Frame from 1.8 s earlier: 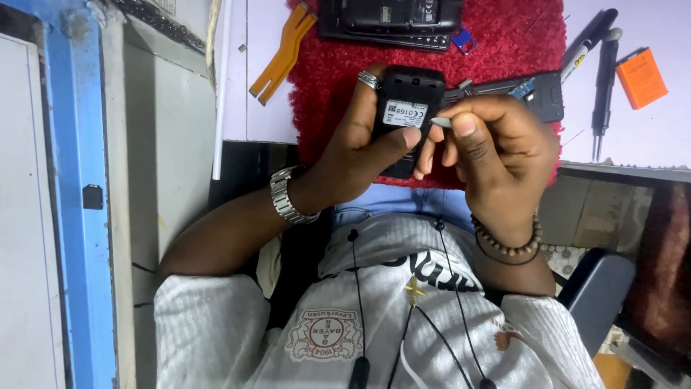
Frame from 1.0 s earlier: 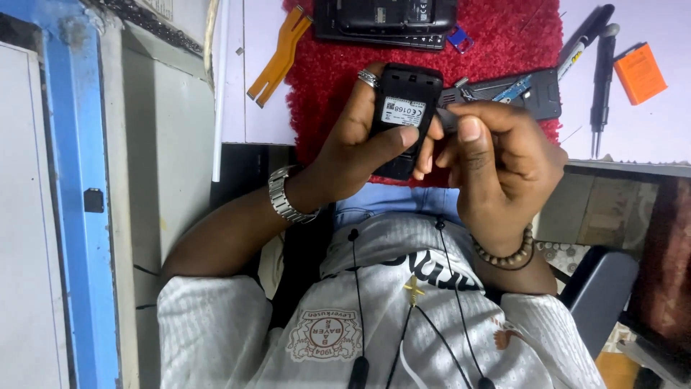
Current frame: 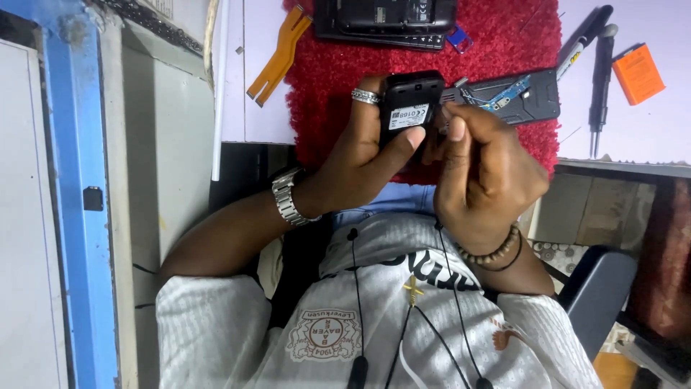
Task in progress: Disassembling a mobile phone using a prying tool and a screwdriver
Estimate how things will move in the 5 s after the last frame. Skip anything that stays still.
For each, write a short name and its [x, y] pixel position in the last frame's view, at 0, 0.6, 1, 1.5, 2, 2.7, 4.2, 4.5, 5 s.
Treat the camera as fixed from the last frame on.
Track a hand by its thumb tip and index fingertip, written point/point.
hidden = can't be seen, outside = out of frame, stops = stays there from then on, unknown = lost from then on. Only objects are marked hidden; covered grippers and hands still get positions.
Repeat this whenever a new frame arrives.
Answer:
black mobile phone body: [409, 117] [407, 125] [397, 132] [383, 115] [398, 114] [393, 118] [395, 112] stops
thin metal prying tool: [443, 115] [448, 123] [444, 134] hidden hidden [424, 128] [426, 120] [426, 124] [426, 131]
left hand: [416, 135]/[410, 90] [402, 135]/[411, 104] [401, 137]/[402, 113] [360, 109]/[367, 64] [374, 119]/[394, 79] [373, 114]/[395, 75] [357, 106]/[400, 74] [359, 114]/[390, 67] [369, 130]/[388, 75]
right hand: [464, 123]/[457, 110] [477, 114]/[456, 116] [465, 117]/[442, 139] [450, 129]/[437, 116] [442, 131]/[435, 125] [438, 130]/[433, 137] [436, 129]/[427, 130] [439, 126]/[429, 132] [423, 139]/[423, 129]

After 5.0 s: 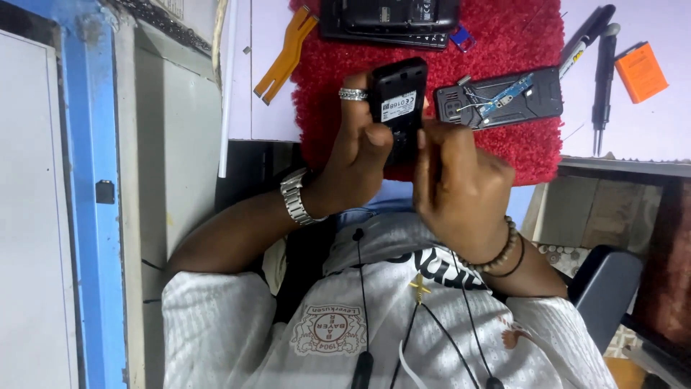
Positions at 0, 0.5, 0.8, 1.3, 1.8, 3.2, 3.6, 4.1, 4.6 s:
black mobile phone body: [398, 110] [402, 118] [406, 112] [408, 101] [425, 100] [487, 97] [450, 104] [447, 84] [457, 86]
thin metal prying tool: [431, 128] [431, 134] [430, 134] hidden hidden hidden [519, 64] stops
phone front cover with white keypad: hidden hidden hidden hidden hidden [392, 84] [366, 92] stops
left hand: [376, 127]/[395, 74] [373, 127]/[398, 80] [352, 95]/[417, 75] [354, 86]/[432, 97] [400, 82]/[447, 79] [386, 79]/[391, 33] [403, 100]/[426, 94] [437, 114]/[457, 85] [442, 116]/[460, 95]
right hand: [429, 137]/[429, 127] [442, 128]/[434, 145] [439, 128]/[432, 143] [538, 55]/[537, 23] [461, 87]/[472, 50] [506, 175]/[505, 183] [457, 169]/[462, 183] [440, 143]/[449, 143] [441, 104]/[499, 53]

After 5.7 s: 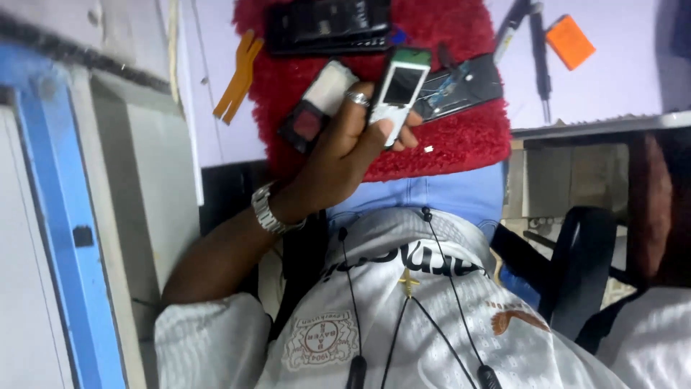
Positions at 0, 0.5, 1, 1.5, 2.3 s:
left hand: [385, 118]/[397, 96] [388, 123]/[407, 112] [382, 123]/[398, 104] [383, 128]/[396, 113] [388, 125]/[396, 117]

